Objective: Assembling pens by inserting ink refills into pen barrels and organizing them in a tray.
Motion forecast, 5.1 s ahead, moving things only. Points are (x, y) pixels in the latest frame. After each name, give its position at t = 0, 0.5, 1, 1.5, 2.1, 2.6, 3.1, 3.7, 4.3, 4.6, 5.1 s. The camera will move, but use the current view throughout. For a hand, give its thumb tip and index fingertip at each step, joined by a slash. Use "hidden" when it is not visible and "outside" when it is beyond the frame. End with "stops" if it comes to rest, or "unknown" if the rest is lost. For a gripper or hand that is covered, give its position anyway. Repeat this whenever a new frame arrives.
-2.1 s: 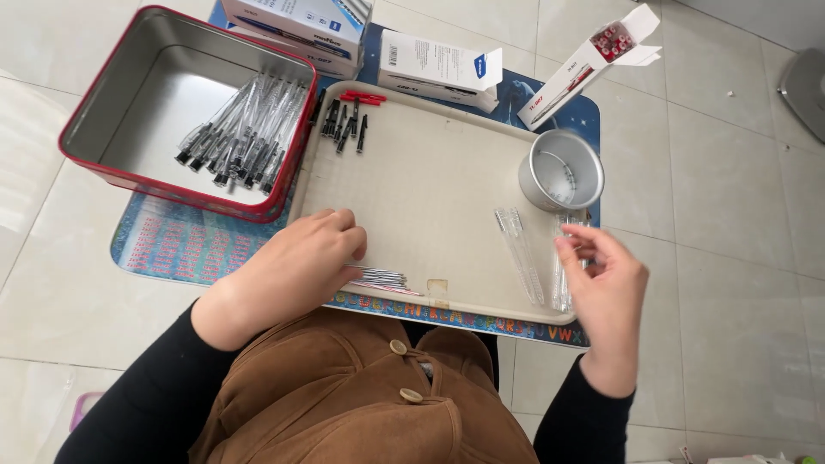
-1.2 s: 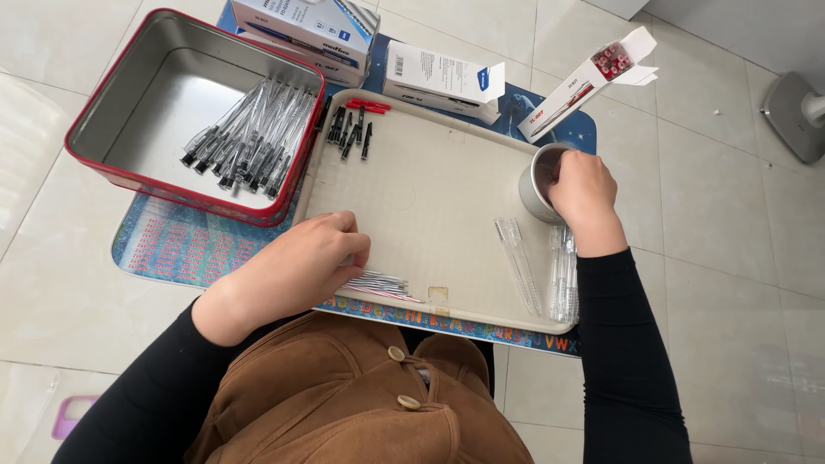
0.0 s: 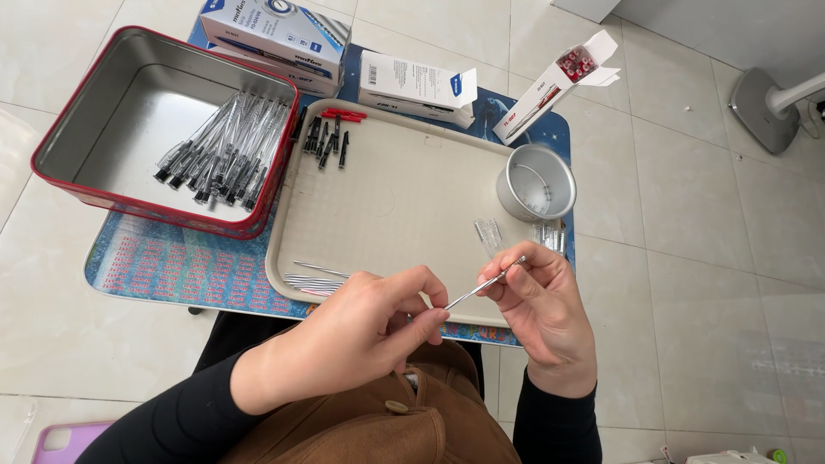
thin white ink refill: (472, 293) (446, 281) (421, 260) (416, 249) hidden hidden hidden hidden hidden hidden hidden
clear pen barrel: (500, 242) (500, 242) (505, 254) (481, 278) (466, 280) (483, 261) (455, 239) (434, 235) (426, 239) (434, 239) (433, 251)
black pen clicker: (343, 148) (343, 148) (343, 148) (343, 148) (343, 148) (354, 156) (362, 161) (404, 191) (407, 204) (423, 211) (416, 225)
left hand: (442, 320)/(434, 316) (422, 303)/(416, 300) (397, 278)/(392, 277) (392, 248)/(387, 252) (419, 203)/(437, 159) (328, 172)/(341, 161) (345, 175)/(338, 174) (394, 175)/(398, 184) (406, 194)/(412, 191) (408, 193)/(411, 196) (410, 209)/(416, 204)
right hand: (507, 270)/(502, 273) (515, 256)/(514, 250) (510, 251)/(506, 244) (497, 281)/(475, 272) (471, 279)/(453, 275) (470, 259)/(453, 248) (459, 242)/(443, 229) (447, 233)/(435, 218) (439, 237)/(428, 223) (444, 238)/(433, 223) (436, 242)/(425, 230)

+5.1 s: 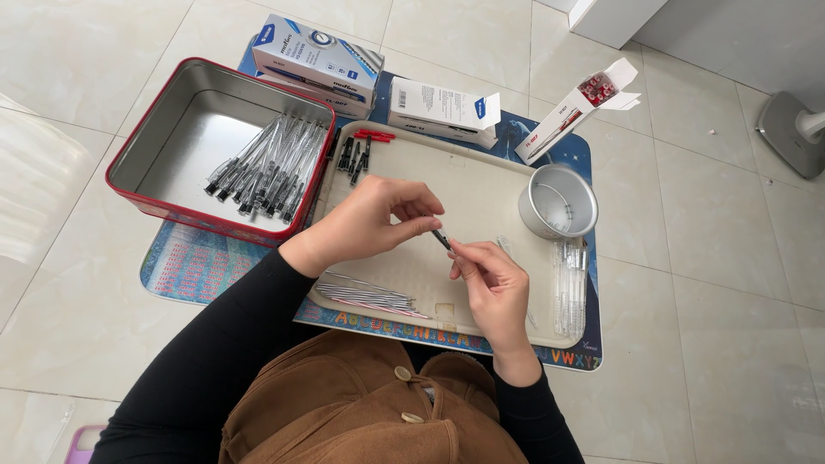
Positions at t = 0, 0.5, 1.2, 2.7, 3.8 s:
clear pen barrel: (459, 256) (289, 142) hidden hidden hidden
black pen clicker: (440, 237) (245, 167) hidden hidden hidden
thin white ink refill: hidden hidden (370, 287) (391, 240) (470, 317)
left hand: (435, 221)/(440, 216) (268, 159)/(246, 186) (365, 288)/(361, 279) (366, 253)/(378, 244) (447, 335)/(464, 321)
right hand: (458, 254)/(447, 242) (493, 247)/(508, 216) (586, 220)/(584, 221) (567, 197)/(561, 191) (514, 298)/(499, 300)

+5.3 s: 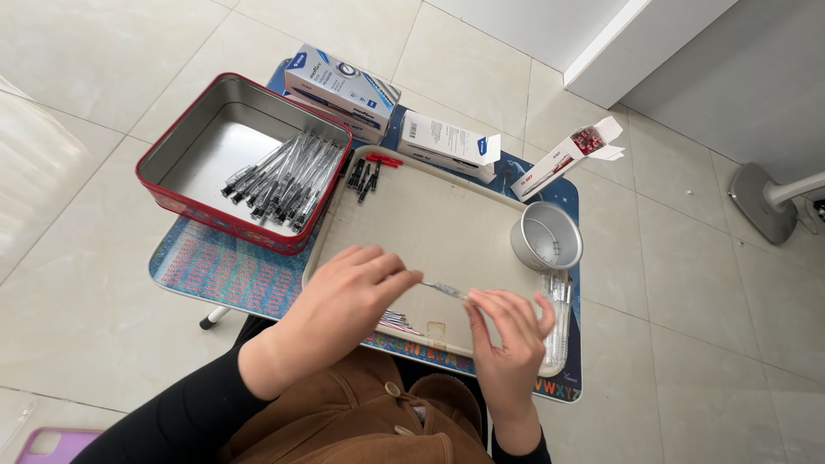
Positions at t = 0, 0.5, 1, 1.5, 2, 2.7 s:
clear pen barrel: (467, 299) (509, 292) (501, 291) (498, 292) (494, 290) (487, 297)
black pen clicker: (374, 178) (396, 199) (426, 228) (469, 269) (461, 272) (460, 281)
left hand: (386, 293)/(417, 277) (374, 184)/(383, 181) (377, 178)/(379, 168) (445, 261)/(449, 268) (462, 272)/(468, 254) (452, 284)/(460, 273)
right hand: (464, 305)/(469, 299) (501, 292)/(507, 285) (486, 292)/(490, 283) (482, 290)/(485, 282) (480, 290)/(483, 282) (473, 294)/(470, 284)

